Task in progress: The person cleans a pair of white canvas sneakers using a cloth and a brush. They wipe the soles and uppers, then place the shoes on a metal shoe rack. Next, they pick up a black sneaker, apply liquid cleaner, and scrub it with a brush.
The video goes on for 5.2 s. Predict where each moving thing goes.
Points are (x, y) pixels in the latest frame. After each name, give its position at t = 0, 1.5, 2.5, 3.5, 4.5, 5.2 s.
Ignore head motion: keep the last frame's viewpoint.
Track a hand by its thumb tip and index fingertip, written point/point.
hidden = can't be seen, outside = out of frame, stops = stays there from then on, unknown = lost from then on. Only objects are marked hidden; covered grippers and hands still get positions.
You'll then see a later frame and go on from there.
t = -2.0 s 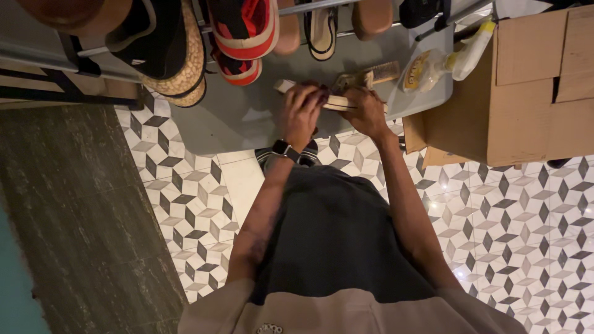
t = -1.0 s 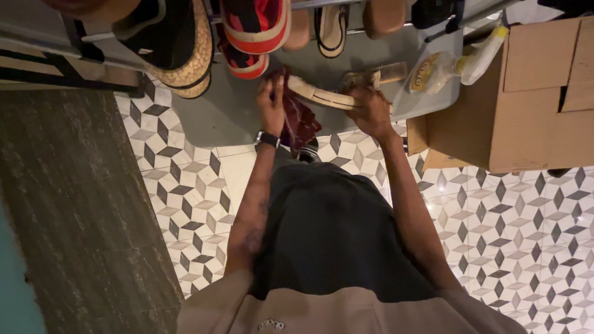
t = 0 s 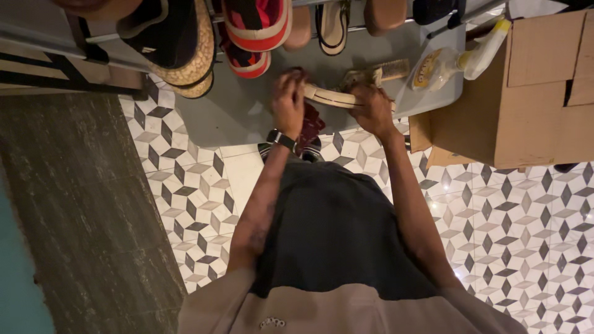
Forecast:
white canvas sneaker: (338, 96) (346, 97) (305, 92) stops
maroon striped cloth: (310, 119) (326, 106) (350, 104) (350, 104) (352, 106) (313, 113)
left hand: (301, 83)/(298, 74) (325, 109)/(333, 92) (339, 109)/(349, 98) (343, 111)/(353, 99) (339, 116)/(352, 104) (345, 118)/(357, 103)

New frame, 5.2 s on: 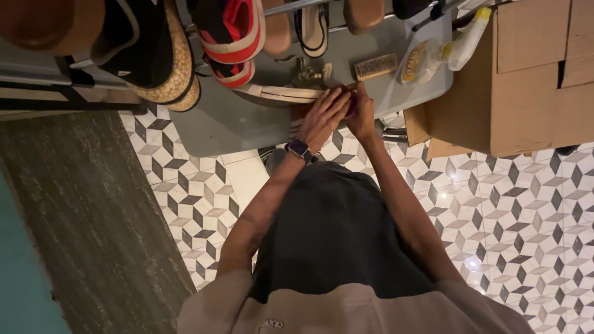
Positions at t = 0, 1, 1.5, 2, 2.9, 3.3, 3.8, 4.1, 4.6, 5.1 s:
maroon striped cloth: (304, 113) (328, 105) (312, 104) (331, 108) (306, 117) (298, 129) (304, 109) (322, 119) (314, 118) (307, 113)
left hand: (336, 116)/(347, 100) (333, 115)/(344, 97) (303, 106)/(309, 87) (328, 113)/(343, 96) (337, 119)/(348, 103) (297, 114)/(298, 92) (333, 104)/(340, 88) (334, 106)/(341, 92) (315, 102)/(322, 86) (343, 113)/(348, 98)
right hand: (341, 101)/(347, 88) (344, 98)/(349, 89) (335, 105)/(349, 92) (345, 100)/(349, 90) (339, 101)/(350, 92) (330, 106)/(347, 91) (340, 104)/(346, 91) (342, 106)/(350, 91) (330, 107)/(346, 91) (340, 100)/(366, 68)

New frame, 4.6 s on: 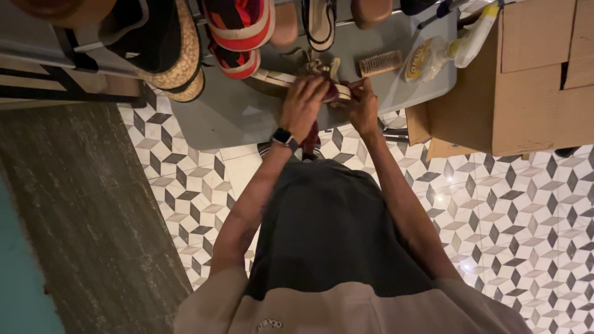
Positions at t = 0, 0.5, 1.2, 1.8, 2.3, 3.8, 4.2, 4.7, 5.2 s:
maroon striped cloth: (317, 113) (310, 109) (311, 111) (310, 122) (305, 110) (301, 125) (307, 112) (301, 127) (285, 108)
left hand: (318, 98)/(326, 81) (346, 109)/(352, 95) (324, 102)/(332, 81) (305, 101)/(309, 76) (331, 105)/(342, 89) (294, 103)/(306, 79) (341, 113)/(352, 96) (288, 101)/(304, 78) (307, 100)/(324, 79)
right hand: (333, 103)/(350, 87) (343, 97)/(371, 64) (342, 97)/(360, 67) (334, 104)/(359, 69) (344, 93)/(357, 68) (333, 105)/(357, 70) (344, 97)/(359, 69) (334, 105)/(358, 72) (334, 102)/(358, 69)

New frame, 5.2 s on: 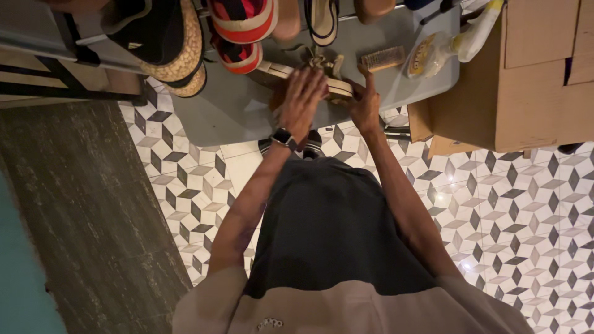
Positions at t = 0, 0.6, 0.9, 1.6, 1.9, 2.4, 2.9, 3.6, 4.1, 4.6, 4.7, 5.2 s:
white canvas sneaker: (307, 78) (311, 77) (311, 79) (302, 71) (304, 77) (319, 70) (320, 63) (314, 69) (309, 68) (314, 71) stops
maroon striped cloth: (285, 104) (303, 124) (295, 117) (307, 104) (338, 95) (335, 98) (328, 88) (346, 95) (335, 85) (350, 89) (344, 91) (348, 92)
left hand: (307, 96)/(324, 75) (296, 98)/(312, 76) (282, 89)/(290, 66) (345, 108)/(356, 88) (339, 102)/(352, 79) (338, 102)/(320, 62) (341, 93)/(313, 59) (340, 91)/(316, 53) (330, 93)/(321, 43) (328, 97)/(338, 49) (339, 94)/(334, 51) (329, 95)/(339, 55)
right hand: (335, 98)/(359, 65) (338, 98)/(361, 67) (336, 98)/(360, 64) (344, 88)/(361, 62) (345, 91)/(365, 57) (350, 90)/(376, 53) (333, 91)/(344, 84) (363, 66)/(374, 59) (331, 85)/(333, 76) (361, 60)/(366, 58) (350, 69)/(356, 65) (362, 60)/(365, 59)

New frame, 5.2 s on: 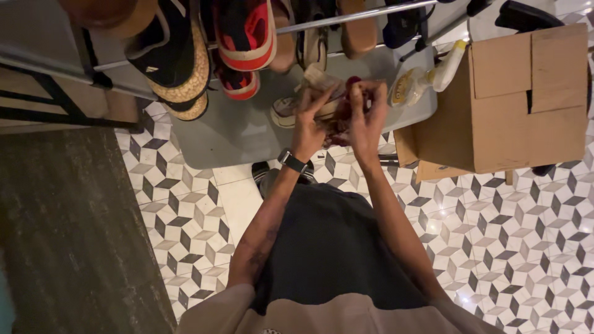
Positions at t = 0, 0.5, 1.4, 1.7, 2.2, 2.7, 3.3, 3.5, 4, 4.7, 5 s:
white canvas sneaker: (311, 97) (314, 100) (317, 103) (310, 100) (316, 106) (312, 104) (301, 107) (304, 108) (298, 107) stops
maroon striped cloth: (343, 115) (344, 114) (346, 129) (346, 115) (344, 131) (334, 131) (323, 122) (319, 136) (320, 124) (315, 139) (313, 136)
left hand: (326, 119)/(334, 83) (330, 121)/(335, 83) (323, 126)/(334, 92) (327, 119)/(329, 90) (322, 127)/(333, 96) (318, 128)/(315, 101) (307, 120)/(304, 100) (312, 131)/(302, 107) (308, 126)/(296, 110) (311, 130)/(296, 112) (309, 127)/(291, 111)
right hand: (355, 88)/(357, 88) (356, 92)/(359, 92) (360, 85)/(358, 88) (332, 117)/(333, 109) (360, 91)/(356, 93) (343, 102)/(343, 99) (314, 117)/(317, 114) (327, 106)/(326, 104) (313, 111)/(316, 109) (325, 107)/(327, 107) (320, 110)/(322, 108)

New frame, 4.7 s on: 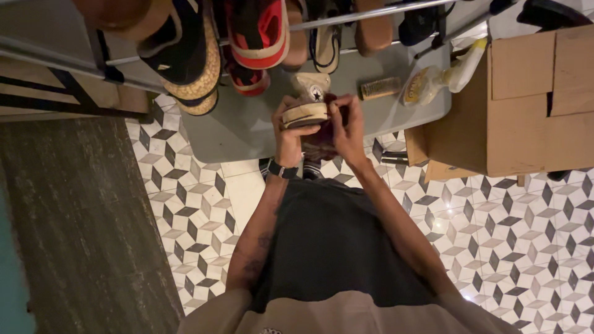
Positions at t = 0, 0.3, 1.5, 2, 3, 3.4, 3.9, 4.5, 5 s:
white canvas sneaker: (307, 105) (303, 104) (310, 109) (300, 109) (303, 109) (302, 112) (309, 116) (303, 113) (301, 117)
maroon striped cloth: (321, 137) (320, 134) (324, 140) (320, 141) (335, 141) (331, 142) (343, 134) (350, 94) (350, 94)
left hand: (318, 128)/(304, 109) (316, 125)/(299, 108) (321, 131)/(305, 114) (310, 129)/(294, 113) (303, 131)/(286, 113) (305, 132)/(289, 116) (316, 137)/(301, 123) (321, 153)/(328, 139) (314, 174)/(310, 151)
right hand: (333, 105)/(335, 105) (328, 108)/(330, 106) (338, 106)/(340, 107) (329, 111)/(332, 110) (352, 104)/(351, 104) (344, 102)/(343, 104) (379, 95)/(380, 93) (328, 135)/(337, 108) (315, 155)/(322, 134)

